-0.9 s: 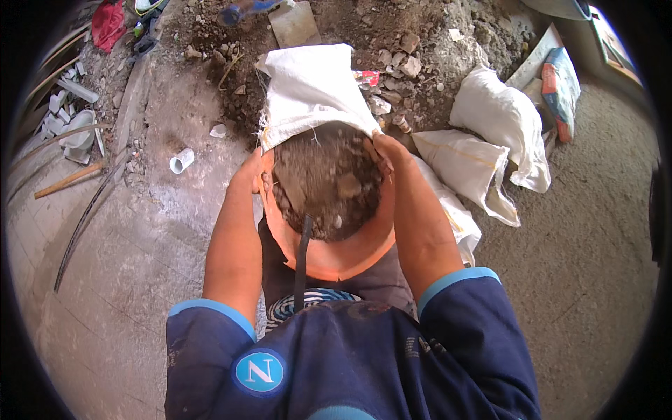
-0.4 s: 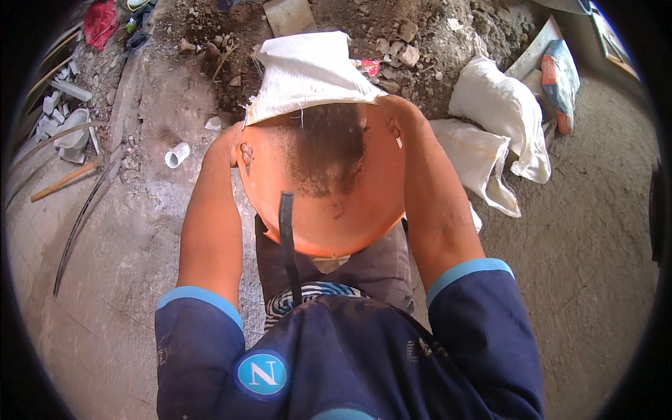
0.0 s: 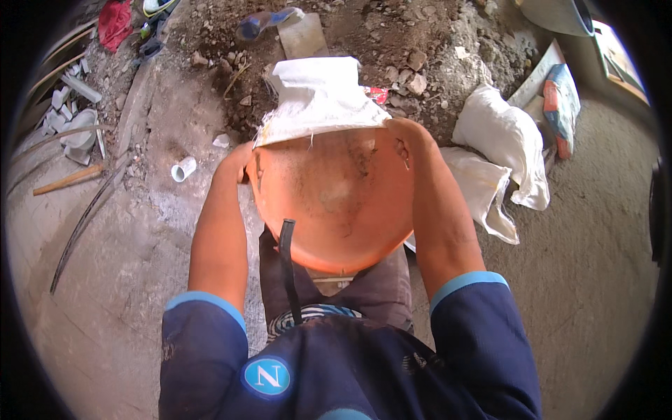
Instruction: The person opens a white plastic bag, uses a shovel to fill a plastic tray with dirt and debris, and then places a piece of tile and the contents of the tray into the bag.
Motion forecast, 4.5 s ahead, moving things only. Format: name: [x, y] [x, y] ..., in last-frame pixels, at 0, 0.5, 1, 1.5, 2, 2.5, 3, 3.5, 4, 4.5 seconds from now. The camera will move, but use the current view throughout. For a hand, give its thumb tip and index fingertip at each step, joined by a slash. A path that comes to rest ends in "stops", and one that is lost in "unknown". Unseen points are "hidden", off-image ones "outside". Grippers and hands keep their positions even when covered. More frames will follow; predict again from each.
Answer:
orange plastic tray: [333, 191] [332, 190] [342, 209] [415, 227] [476, 95] [412, 26] [366, 22] stops
white woven plastic sack: [317, 99] [320, 96] [326, 94] [328, 109] [316, 106] [320, 114] [311, 117] [312, 101] [325, 107] [319, 112]
left hand: [261, 138]/[263, 155] [272, 140]/[268, 136] [264, 126]/[268, 128] [284, 138]/[279, 135] [257, 132]/[265, 127] [276, 142]/[279, 142] [273, 150]/[269, 143] [264, 111]/[265, 110] [261, 117]/[252, 113] [221, 312]/[217, 312]
right hand: [385, 122]/[389, 132] [385, 123]/[388, 136] [408, 164]/[410, 175] [468, 180]/[473, 192] [521, 74]/[515, 86] [442, 70]/[439, 82] [355, 136]/[355, 141] [355, 104]/[365, 109] [386, 101]/[386, 111] [376, 311]/[378, 319]

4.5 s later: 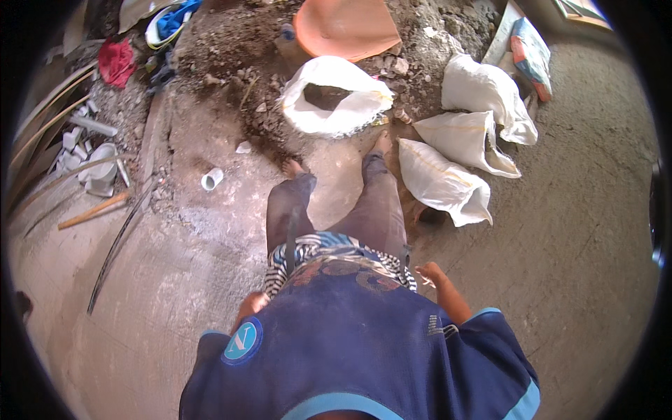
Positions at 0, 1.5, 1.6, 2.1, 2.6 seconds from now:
left hand: [271, 297]/[266, 300] [275, 253]/[276, 254] [275, 249]/[278, 251] [250, 214]/[269, 211] [234, 216]/[235, 218]
right hand: [415, 267]/[418, 275] [430, 153]/[430, 155] [435, 173]/[438, 177] [402, 206]/[401, 209] [404, 233]/[403, 236]

